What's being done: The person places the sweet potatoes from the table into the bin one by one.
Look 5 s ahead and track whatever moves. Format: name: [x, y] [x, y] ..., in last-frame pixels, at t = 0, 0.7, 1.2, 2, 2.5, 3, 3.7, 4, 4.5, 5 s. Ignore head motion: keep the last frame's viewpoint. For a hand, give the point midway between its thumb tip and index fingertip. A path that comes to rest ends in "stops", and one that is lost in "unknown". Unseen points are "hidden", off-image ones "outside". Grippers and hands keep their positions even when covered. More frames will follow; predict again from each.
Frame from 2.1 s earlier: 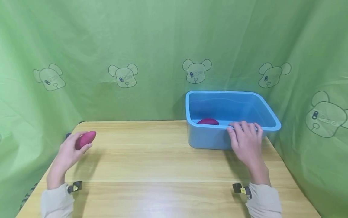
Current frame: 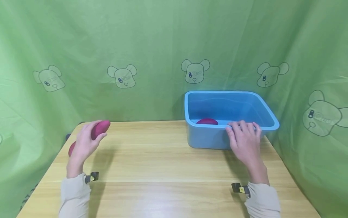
purple-red sweet potato: [100, 129] [106, 126] [112, 124] [120, 121] [126, 120] [132, 118] [140, 116] [143, 115] [149, 113] [155, 112]
left hand: [114, 127] [120, 124] [125, 122] [133, 119] [139, 119] [145, 118] [152, 115] [156, 114] [161, 112] [167, 111]

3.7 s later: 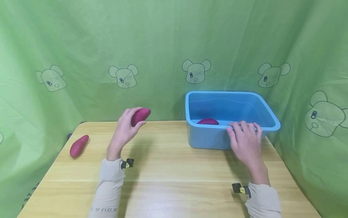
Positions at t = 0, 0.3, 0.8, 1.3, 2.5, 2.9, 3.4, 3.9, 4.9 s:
purple-red sweet potato: [140, 116] [144, 115] [150, 113] [156, 112] [170, 110] [174, 111] [180, 112] [184, 111] [199, 110]
left hand: [153, 115] [157, 114] [162, 112] [168, 111] [181, 110] [185, 110] [191, 111] [195, 110] [204, 108]

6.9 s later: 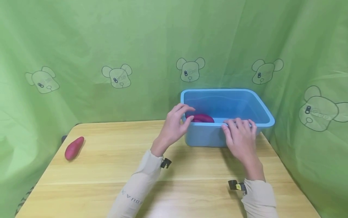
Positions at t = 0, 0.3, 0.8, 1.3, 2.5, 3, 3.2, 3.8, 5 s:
left hand: [202, 114] [193, 114] [180, 114] [169, 113] [147, 111] [138, 111] [135, 111] [128, 112] [109, 116]

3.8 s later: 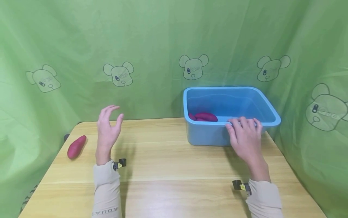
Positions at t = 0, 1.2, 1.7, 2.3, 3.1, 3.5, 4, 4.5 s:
left hand: [131, 111] [111, 115] [107, 118] [103, 121] [95, 126] [91, 129] [92, 134] [93, 137]

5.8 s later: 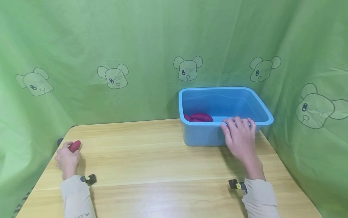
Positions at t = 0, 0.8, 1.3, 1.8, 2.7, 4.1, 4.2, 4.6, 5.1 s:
purple-red sweet potato: [71, 150] [73, 148] [73, 145] [72, 142] [72, 137] [75, 131] [76, 130] stops
left hand: [84, 145] [85, 144] [85, 141] [84, 138] [83, 134] [87, 128] [88, 127] [88, 126] [90, 125]

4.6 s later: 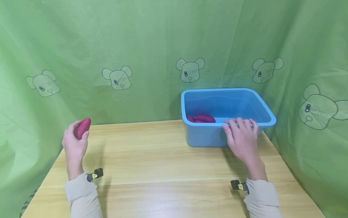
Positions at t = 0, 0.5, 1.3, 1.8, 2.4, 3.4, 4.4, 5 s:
purple-red sweet potato: [82, 128] [83, 128] [91, 125] [98, 124] [104, 123] [111, 122] [116, 121] [118, 121]
left hand: [93, 126] [94, 125] [102, 122] [110, 121] [115, 120] [123, 119] [128, 118] [131, 118]

